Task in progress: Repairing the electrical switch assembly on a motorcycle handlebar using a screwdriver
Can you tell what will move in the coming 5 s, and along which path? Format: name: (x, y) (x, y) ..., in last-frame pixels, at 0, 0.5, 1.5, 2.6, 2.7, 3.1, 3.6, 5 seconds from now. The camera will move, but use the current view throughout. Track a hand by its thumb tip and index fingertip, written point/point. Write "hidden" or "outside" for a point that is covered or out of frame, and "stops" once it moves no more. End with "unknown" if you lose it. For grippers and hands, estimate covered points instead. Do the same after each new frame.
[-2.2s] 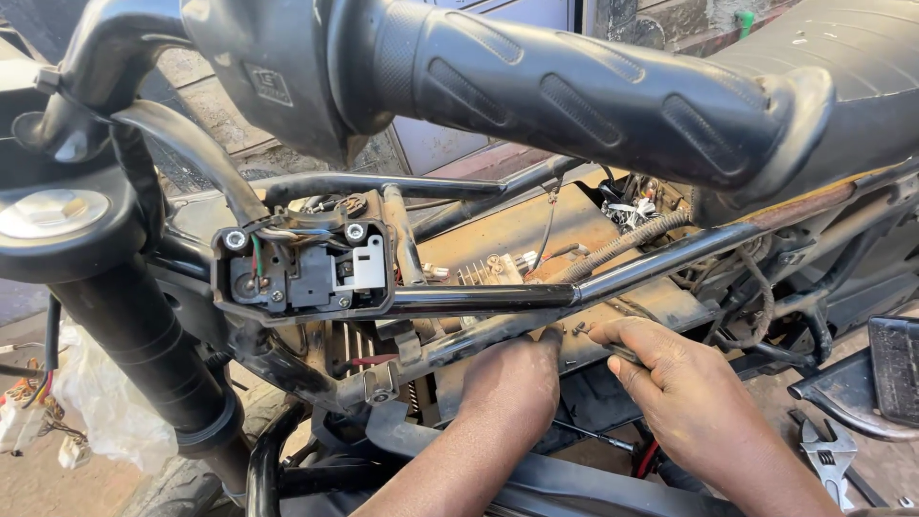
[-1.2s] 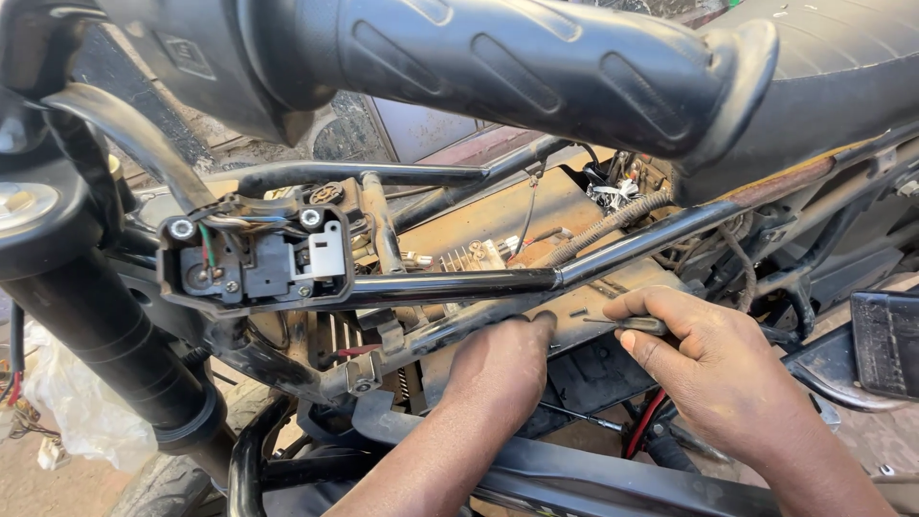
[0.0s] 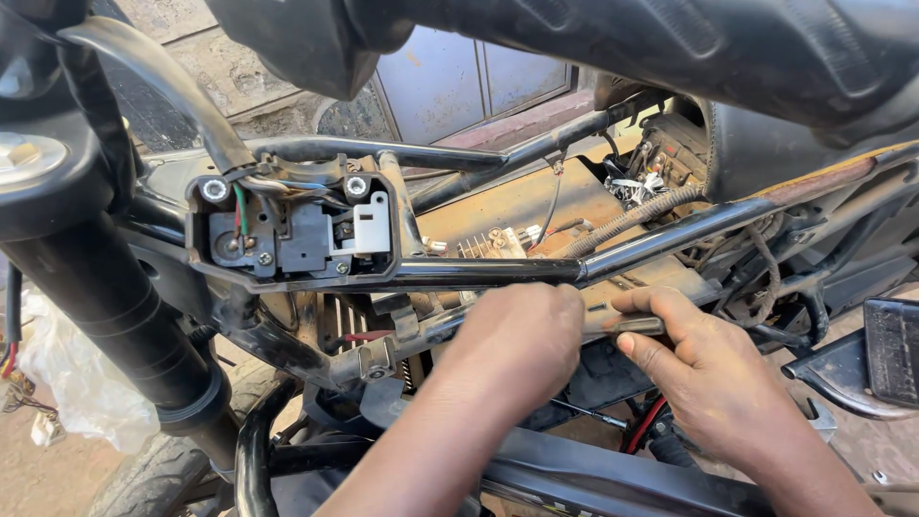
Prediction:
small black-handled screwdriver: (636, 323) (665, 342) (701, 350) (746, 351) (750, 361) (734, 358) (753, 339) hidden
small silver screw: hidden hidden (630, 333) (659, 330) (662, 334) (670, 337) (680, 341) (730, 318)
left hand: (553, 333)/(558, 328) (595, 331)/(594, 330) (620, 329)/(620, 295) (642, 337)/(648, 336) (644, 335)/(652, 339) (657, 355)/(647, 360) (662, 346)/(660, 351) (79, 419)/outside
right hand: (631, 337)/(616, 318) (633, 360)/(620, 328) (643, 341)/(625, 329) (665, 340)/(657, 330) (671, 342)/(661, 333) (676, 356)/(667, 359) (707, 336)/(675, 338) (469, 301)/(462, 281)

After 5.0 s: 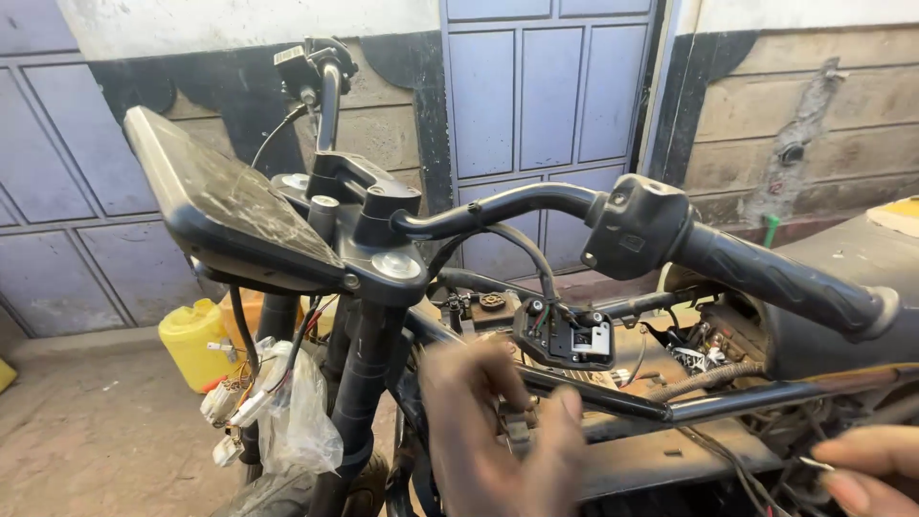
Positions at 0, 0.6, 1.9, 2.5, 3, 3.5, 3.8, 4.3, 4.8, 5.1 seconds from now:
black handlebar switch housing half with wires: (564, 337) (543, 351) (544, 353) (541, 356) (542, 352) (544, 357) (547, 359) (553, 364) (558, 366) (561, 363)
small black-handled screwdriver: hidden hidden (591, 364) (594, 361) (596, 359) (616, 372) (628, 380) (649, 395) (655, 392) (693, 379)
small silver screw: (816, 464) hidden hidden hidden hidden hidden hidden hidden hidden (537, 353)
left hand: (582, 405)/(531, 371) (576, 391)/(531, 307) (576, 394)/(530, 310) (574, 396)/(528, 312) (575, 393)/(531, 309) (575, 402)/(532, 312) (573, 401)/(531, 311) (563, 398)/(523, 311) (556, 400)/(528, 317) (556, 398)/(532, 318)
right hand: (619, 423)/(608, 409) (565, 361)/(556, 351) (563, 358)/(557, 344) (564, 359)/(579, 360) (564, 354)/(560, 357) (566, 386)/(539, 346) (596, 395)/(539, 340) (620, 387)/(543, 337) (640, 381)/(543, 332) (665, 398)/(592, 311)

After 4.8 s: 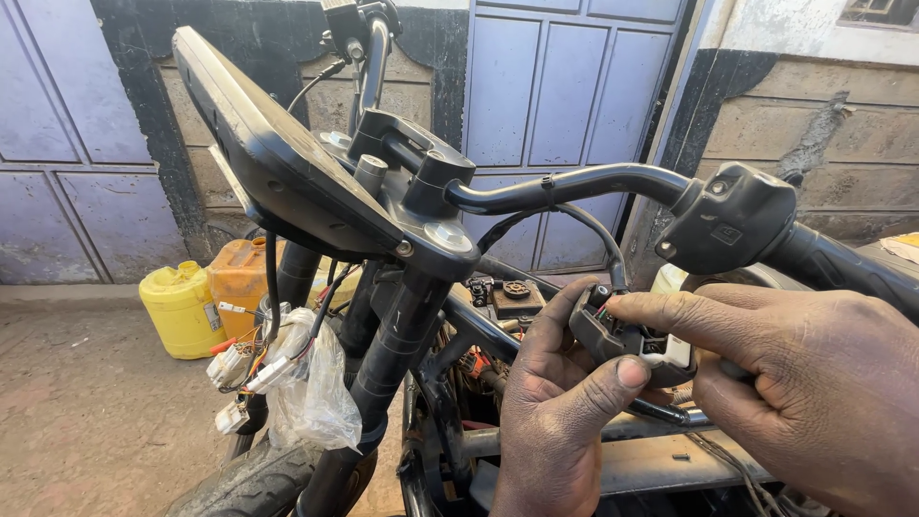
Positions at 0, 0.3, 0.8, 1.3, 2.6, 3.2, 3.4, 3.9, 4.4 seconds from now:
small black-handled screwdriver: (734, 369) (781, 358) (777, 264) (729, 258) hidden (673, 291) (695, 275) (655, 304) (697, 296)
right hand: (714, 357)/(610, 301) (742, 376)/(671, 282) (766, 302)/(762, 213) (719, 284)/(728, 214) unknown

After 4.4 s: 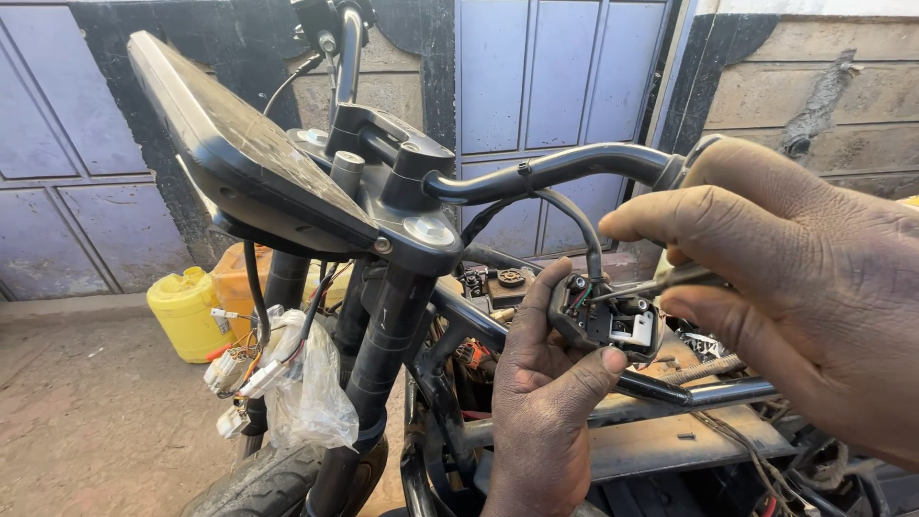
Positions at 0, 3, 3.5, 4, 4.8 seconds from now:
black handlebar switch housing half with wires: (605, 317) (604, 309) (596, 305) (601, 306) (568, 307)
small black-handled screwdriver: (678, 277) hidden hidden outside outside
left hand: (621, 356)/(565, 263) (648, 374)/(553, 247) (631, 358)/(571, 261) (644, 317)/(640, 308) (609, 321)/(590, 306)

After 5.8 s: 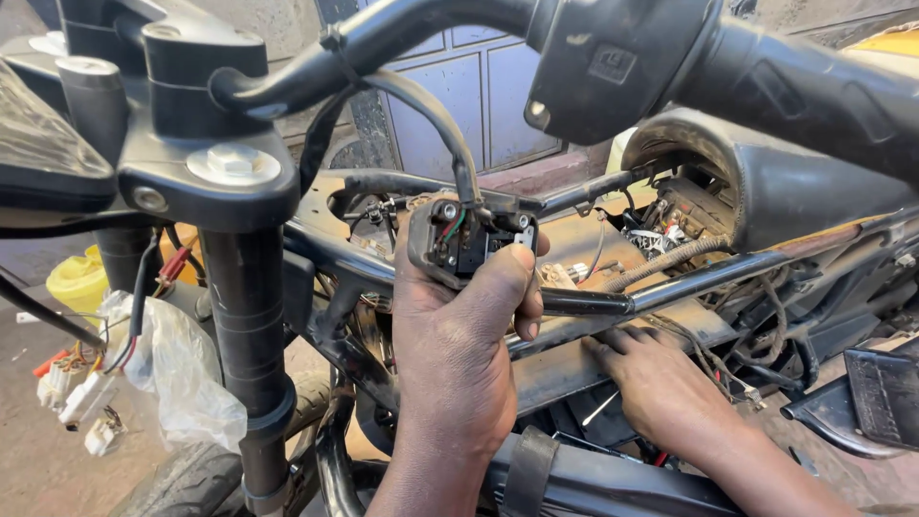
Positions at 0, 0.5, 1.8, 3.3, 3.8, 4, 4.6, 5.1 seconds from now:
small black-handled screwdriver: (609, 402) (617, 393) (726, 289) (611, 268) (605, 273) (607, 264) (619, 254) (607, 239)
small dark screw: hidden hidden (612, 288) (534, 238) (528, 235) hidden hidden hidden
left hand: (524, 252)/(484, 242) (525, 253)/(493, 240) (529, 265)/(519, 235) (527, 257)/(484, 223) (529, 258)/(486, 223) (530, 261)/(484, 228) (533, 260)/(495, 227) (545, 259)/(497, 222)
right hand: (621, 382)/(582, 342) (624, 378)/(608, 366) (622, 301)/(610, 275) (552, 246)/(555, 251) (545, 228)/(571, 262) (541, 222)/(579, 267) (546, 219)/(569, 251) (533, 217)/(558, 261)

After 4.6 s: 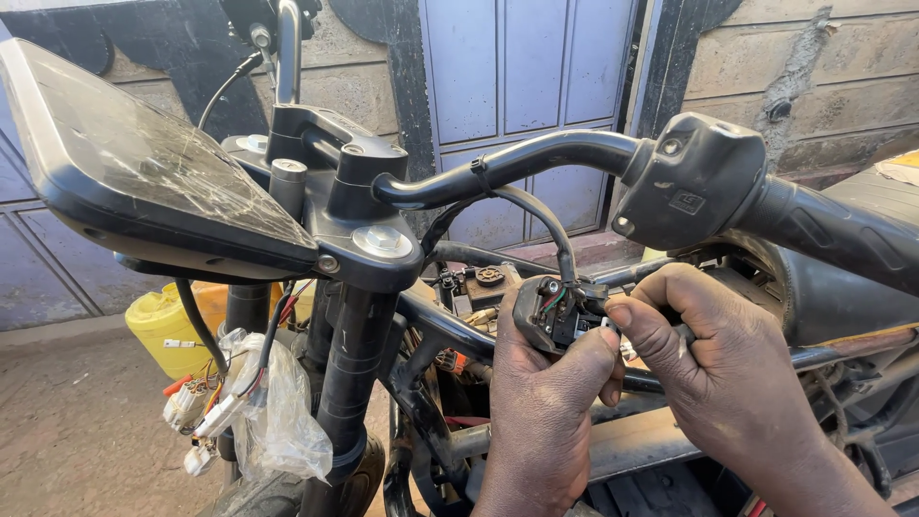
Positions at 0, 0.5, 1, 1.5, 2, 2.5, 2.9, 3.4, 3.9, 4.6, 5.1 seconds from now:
small black-handled screwdriver: (684, 337) (674, 325) (679, 285) (721, 363) (746, 344) (738, 349) (739, 349) (734, 351) (747, 354) (723, 348) (734, 351)
left hand: (609, 336)/(576, 306) (623, 336)/(581, 303) (619, 330)/(583, 310) (607, 331)/(559, 298) (601, 330)/(554, 292) stops
right hand: (621, 304)/(637, 331) (612, 302)/(630, 338) (605, 299)/(621, 348) (736, 382)/(714, 339) (763, 362)/(734, 315) (748, 357)/(717, 321) (766, 371)/(718, 326) (768, 364)/(708, 327) (749, 367)/(731, 338) (745, 362)/(708, 334) (738, 364)/(726, 335)

